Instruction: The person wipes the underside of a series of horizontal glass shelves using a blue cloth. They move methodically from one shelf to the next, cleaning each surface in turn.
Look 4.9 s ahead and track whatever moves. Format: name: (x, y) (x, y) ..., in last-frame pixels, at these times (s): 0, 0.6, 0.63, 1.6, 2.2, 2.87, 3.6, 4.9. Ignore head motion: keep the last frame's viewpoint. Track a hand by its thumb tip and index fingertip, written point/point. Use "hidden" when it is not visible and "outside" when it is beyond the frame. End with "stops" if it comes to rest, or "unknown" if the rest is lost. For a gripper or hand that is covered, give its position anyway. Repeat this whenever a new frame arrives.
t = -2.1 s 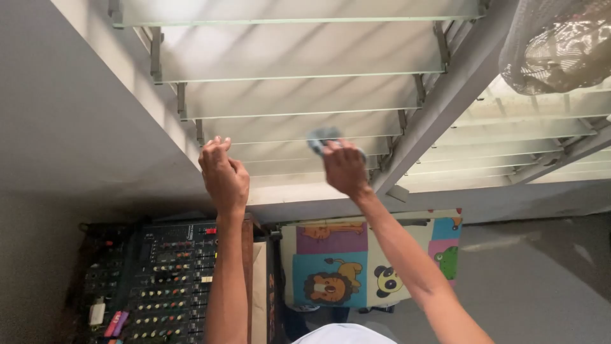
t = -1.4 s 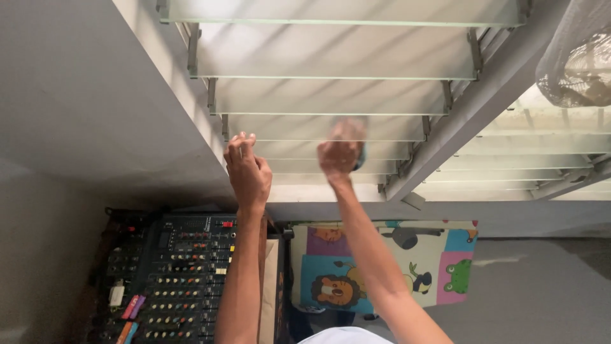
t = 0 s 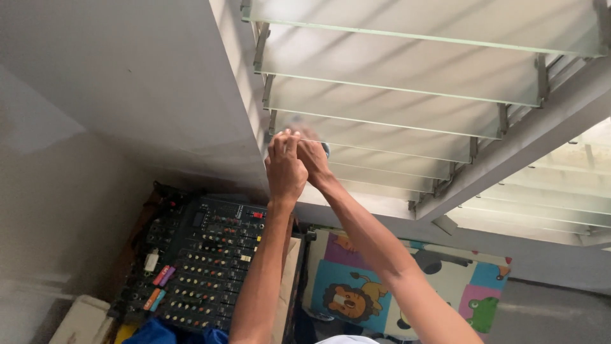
blue cleaning cloth: (313, 143) (314, 140) (311, 141) (361, 153) (409, 160) (434, 150) (435, 149) (339, 148)
right hand: (291, 149)/(290, 144) (296, 140)/(291, 126) (295, 142)/(290, 128) (341, 148)/(349, 154) (401, 155)/(406, 158) (431, 158)/(441, 139) (426, 158)/(439, 142) (313, 149)/(316, 134)

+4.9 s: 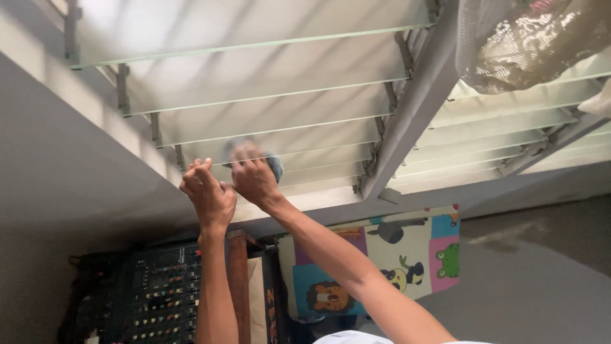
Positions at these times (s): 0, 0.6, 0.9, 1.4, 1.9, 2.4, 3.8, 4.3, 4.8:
blue cleaning cloth: (258, 160) (336, 154) (354, 133) (325, 156) (236, 165) (236, 164) (335, 157) (374, 161) (355, 182)
left hand: (223, 187)/(210, 164) (222, 186)/(212, 164) (223, 187)/(213, 162) (223, 189)/(212, 163) (212, 190)/(208, 162) (214, 193)/(210, 164) (212, 197)/(209, 164) (223, 189)/(212, 161) (360, 184)/(345, 156)
right hand: (232, 169)/(230, 153) (325, 161)/(324, 153) (352, 137)/(349, 122) (304, 140)/(307, 127) (208, 170)/(206, 155) (216, 181)/(209, 173) (323, 158)/(324, 155) (367, 170)/(369, 160) (374, 162)/(360, 164)

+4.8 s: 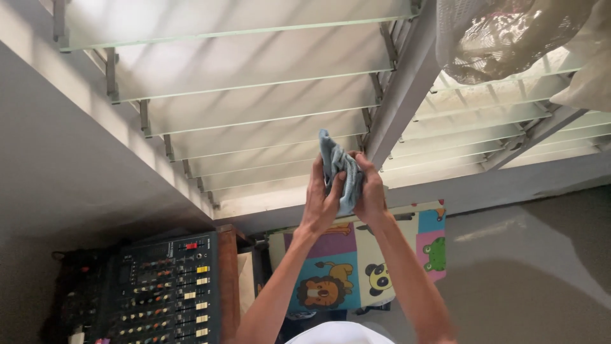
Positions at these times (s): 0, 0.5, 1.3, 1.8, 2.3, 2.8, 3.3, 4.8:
blue cleaning cloth: (341, 172) (317, 126) (331, 107) (239, 122) (228, 132) (328, 113) (224, 134) (334, 119)
left hand: (345, 173)/(330, 146) (319, 140)/(313, 120) (330, 121)/(336, 102) (234, 124)/(228, 108) (254, 142)/(230, 130) (342, 124)/(335, 112) (216, 119)/(211, 113) (343, 125)/(337, 111)
right hand: (359, 153)/(345, 155) (349, 186)/(346, 176) (320, 234)/(312, 235) (299, 251)/(294, 254) (303, 247)/(297, 247) (362, 156)/(361, 134) (355, 150)/(352, 129) (358, 151)/(351, 128)

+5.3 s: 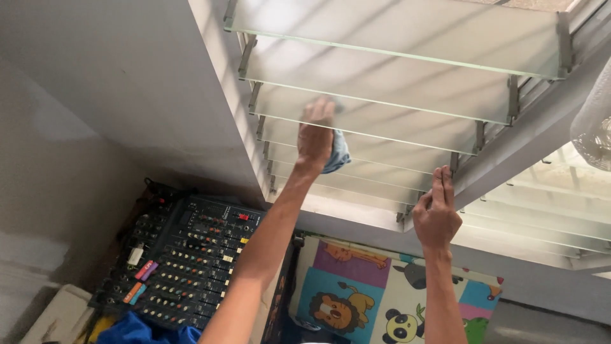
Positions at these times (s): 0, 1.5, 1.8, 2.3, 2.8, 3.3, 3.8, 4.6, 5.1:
blue cleaning cloth: (334, 146) (285, 126) (321, 143) (404, 151) (437, 161) (441, 157) (446, 160) (449, 152) (437, 149)
left hand: (329, 117)/(333, 102) (293, 114)/(290, 99) (325, 152)/(330, 138) (402, 163)/(412, 146) (457, 153)/(469, 141) (452, 153)/(456, 145) (445, 167)/(450, 162) (457, 153)/(458, 148) (434, 156)/(441, 156)
right hand: (433, 194)/(436, 169) (428, 196)/(436, 169) (428, 196)/(439, 170) (431, 195)/(440, 169) (433, 197)/(441, 170) (432, 197)/(440, 173) (429, 198)/(437, 178) (427, 207)/(441, 181) (452, 206)/(469, 185)

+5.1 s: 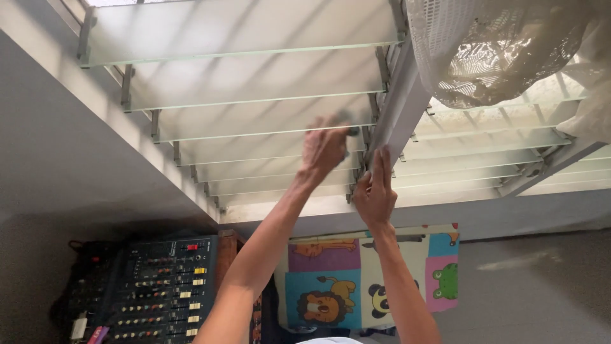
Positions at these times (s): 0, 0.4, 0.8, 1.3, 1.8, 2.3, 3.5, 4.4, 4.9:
blue cleaning cloth: (345, 128) (277, 136) (203, 146) (292, 152) (305, 135) (225, 150) (320, 147) (231, 154) (218, 154)
left hand: (344, 135)/(350, 134) (274, 128)/(275, 117) (200, 137)/(199, 134) (297, 155)/(297, 145) (306, 127)/(303, 118) (213, 136)/(212, 120) (316, 133)/(317, 118) (233, 143)/(228, 138) (212, 140)/(210, 136)
right hand: (370, 175)/(376, 153) (351, 178)/(352, 152) (344, 170)/(347, 141) (346, 166)/(346, 141) (345, 168)/(346, 142) (346, 169)/(347, 142) (345, 170)/(345, 142) (341, 170)/(345, 141) (339, 169)/(346, 141)

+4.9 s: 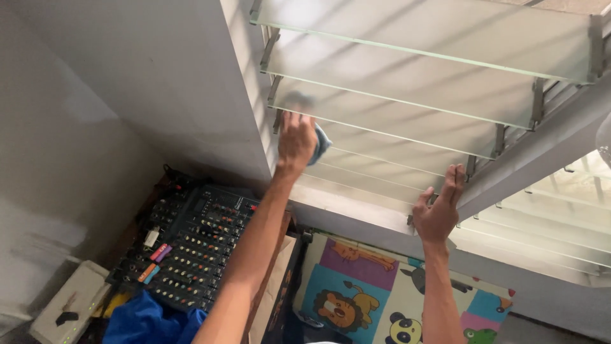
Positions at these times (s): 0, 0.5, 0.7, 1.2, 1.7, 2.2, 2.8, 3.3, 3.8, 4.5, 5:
blue cleaning cloth: (310, 133) (301, 153) (291, 133) (302, 123) (301, 123) (302, 122) (379, 129) (340, 129) (290, 121) (292, 130) (398, 153)
left hand: (311, 118)/(309, 113) (299, 144)/(302, 132) (293, 130)/(288, 111) (305, 98)/(297, 85) (302, 91)/(302, 87) (299, 125)/(309, 100) (384, 138)/(395, 128) (346, 125)/(346, 125) (297, 115)/(292, 103) (310, 90)/(315, 95) (442, 139)/(443, 141)
right hand: (430, 189)/(452, 164) (426, 190)/(451, 163) (430, 191)/(453, 165) (428, 189)/(451, 165) (429, 189)/(451, 164) (427, 188)/(452, 164) (426, 182)/(452, 164) (425, 182)/(450, 163) (425, 181)/(452, 162) (412, 187)/(439, 164) (379, 175)/(370, 160)

